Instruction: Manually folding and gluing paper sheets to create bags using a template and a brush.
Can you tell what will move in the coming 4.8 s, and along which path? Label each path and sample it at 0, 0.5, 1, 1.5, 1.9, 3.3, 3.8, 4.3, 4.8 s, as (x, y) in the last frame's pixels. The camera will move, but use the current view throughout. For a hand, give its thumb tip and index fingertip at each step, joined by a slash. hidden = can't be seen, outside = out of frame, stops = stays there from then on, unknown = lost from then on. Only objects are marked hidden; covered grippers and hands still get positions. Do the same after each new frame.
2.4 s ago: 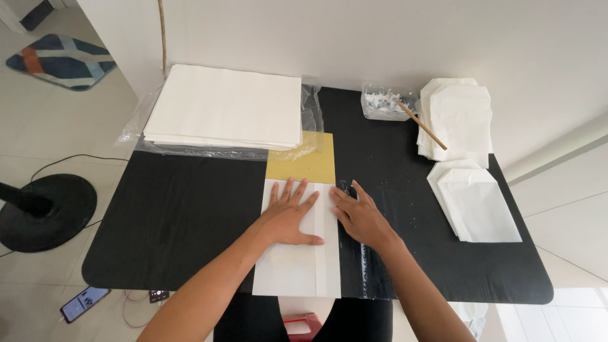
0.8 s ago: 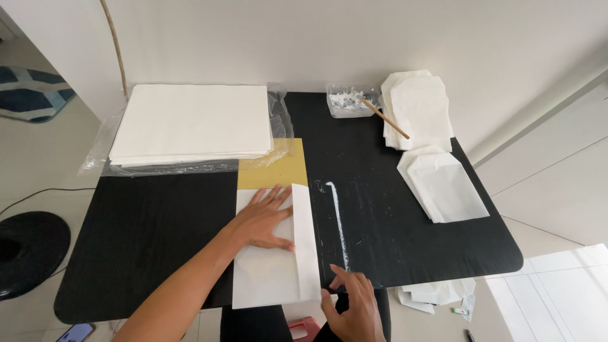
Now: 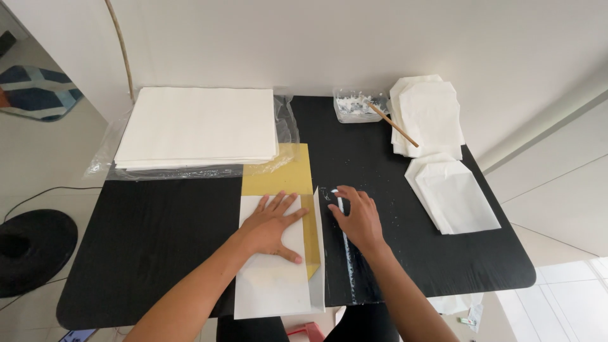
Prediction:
white folded paper sheet: (279, 255) (279, 255) (279, 255) (279, 255) (291, 255) stops
thin strip of dried glue: (335, 197) (332, 198) (364, 246) hidden hidden hidden hidden hidden hidden
left hand: (306, 268)/(307, 211) (308, 267)/(307, 211) (301, 267)/(308, 209) (302, 267)/(308, 209) (325, 246)/(320, 208) (326, 245)/(322, 206) stops
right hand: (334, 210)/(339, 192) (337, 200)/(335, 187) (395, 254)/(395, 239) (452, 332)/(449, 321) (460, 322)/(471, 322) (341, 284)/(346, 272) (344, 285)/(346, 275) (346, 287)/(343, 275) (344, 285)/(349, 273)

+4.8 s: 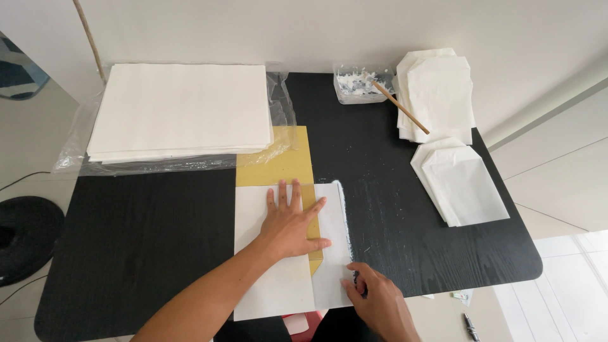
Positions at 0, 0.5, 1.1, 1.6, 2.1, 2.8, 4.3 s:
wooden-handled glue brush: (400, 106) (400, 106) (400, 104) (411, 82) (407, 88) (421, 85) (401, 138)
left hand: (329, 243)/(324, 199) (328, 244)/(323, 199) (318, 255)/(309, 194) (318, 252)/(313, 197) (315, 246)/(312, 196) (317, 247)/(322, 202) (318, 253)/(321, 202)
right hand: (346, 286)/(350, 273) (342, 290)/(352, 273) (398, 116)/(407, 118) (420, 75)/(414, 78) (418, 86)/(413, 84) (438, 84)/(429, 83) (403, 132)/(390, 128)

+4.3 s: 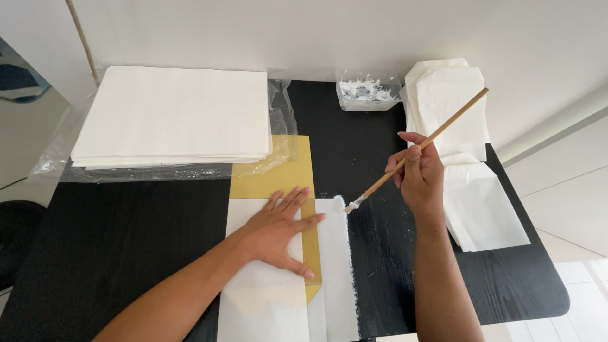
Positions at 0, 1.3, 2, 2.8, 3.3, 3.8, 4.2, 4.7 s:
wooden-handled glue brush: (416, 150) (396, 155) (411, 151) (393, 152) (398, 154) (400, 156) (388, 161) (381, 165)
right hand: (419, 144)/(403, 138) (395, 150)/(383, 152) (382, 163)/(387, 163) (371, 167)/(374, 169) (373, 167)/(376, 168) (373, 169)/(375, 170) (372, 174)/(370, 179) (370, 176)/(368, 182)

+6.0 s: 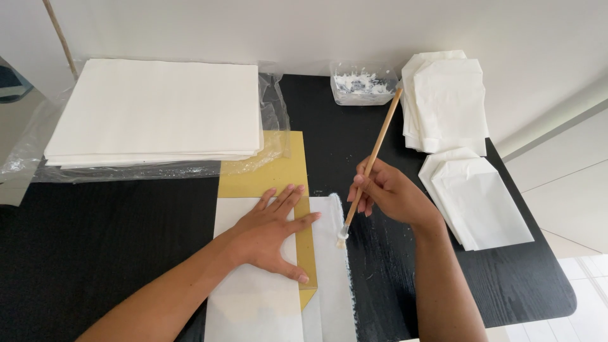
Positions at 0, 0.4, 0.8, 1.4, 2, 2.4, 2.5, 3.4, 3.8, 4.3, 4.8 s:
wooden-handled glue brush: (371, 168) (402, 145) (364, 181) (408, 150) (411, 152) (385, 164) (398, 159) (377, 170) (424, 132) (398, 85) (391, 95)
left hand: (312, 284)/(318, 218) (304, 285)/(316, 218) (304, 284)/(317, 217) (304, 285)/(317, 218) (304, 287)/(316, 219) (304, 287)/(317, 218) (303, 287)/(316, 219) (304, 287)/(317, 218) (305, 283)/(317, 218) (306, 277)/(321, 218) (304, 268)/(321, 219)
right hand: (358, 175)/(358, 181) (376, 156)/(376, 160) (353, 193)/(354, 196) (375, 162)/(377, 164) (377, 171)/(378, 172) (366, 184)/(367, 187) (373, 180)/(373, 182) (362, 191)/(362, 195) (420, 128)/(407, 133) (380, 85)/(383, 84) (375, 89)/(377, 90)

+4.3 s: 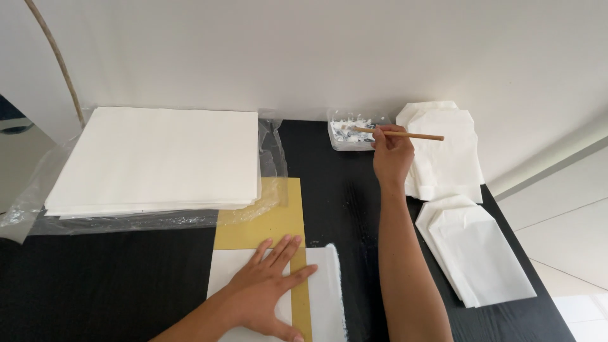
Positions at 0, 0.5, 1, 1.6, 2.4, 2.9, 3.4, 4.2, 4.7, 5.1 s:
wooden-handled glue brush: (395, 134) (388, 141) (393, 143) (381, 143) (387, 145) (385, 145) (387, 147) (476, 211) outside outside
left hand: outside/(316, 270) (298, 328)/(317, 270) (298, 329)/(316, 270) (299, 327)/(317, 270) (290, 319)/(316, 273) (289, 314)/(316, 274) (286, 309)/(316, 275) outside/(314, 269) outside/(313, 270) outside/(311, 272)
right hand: (378, 133)/(380, 132) (373, 135)/(375, 136) (378, 134)/(382, 136) (368, 137)/(371, 138) (372, 138)/(375, 141) (371, 138)/(375, 142) (374, 139)/(377, 142) (456, 210)/(457, 206) (407, 333)/(410, 325) outside/(411, 341)

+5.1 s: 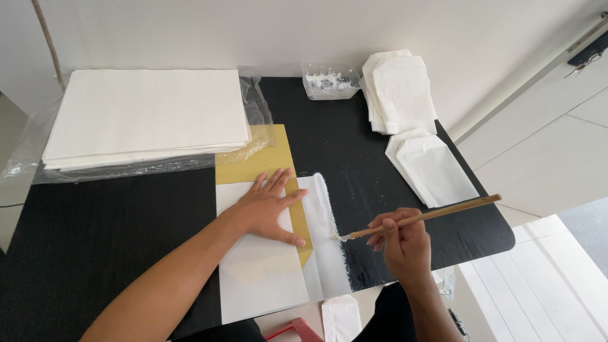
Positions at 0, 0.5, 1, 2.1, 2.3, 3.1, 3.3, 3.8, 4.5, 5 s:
wooden-handled glue brush: (418, 218) (414, 220) (417, 231) (440, 250) (424, 244) (434, 255) (474, 281) (432, 267) (436, 272) (471, 270)
right hand: (390, 215)/(390, 218) (392, 217)/(388, 222) (392, 231)/(394, 233) (383, 246)/(391, 242) (379, 255)/(383, 252) (394, 276)/(397, 272) (406, 267)/(420, 267) (383, 281)/(389, 277) (389, 274)/(389, 273) (411, 264)/(410, 263)

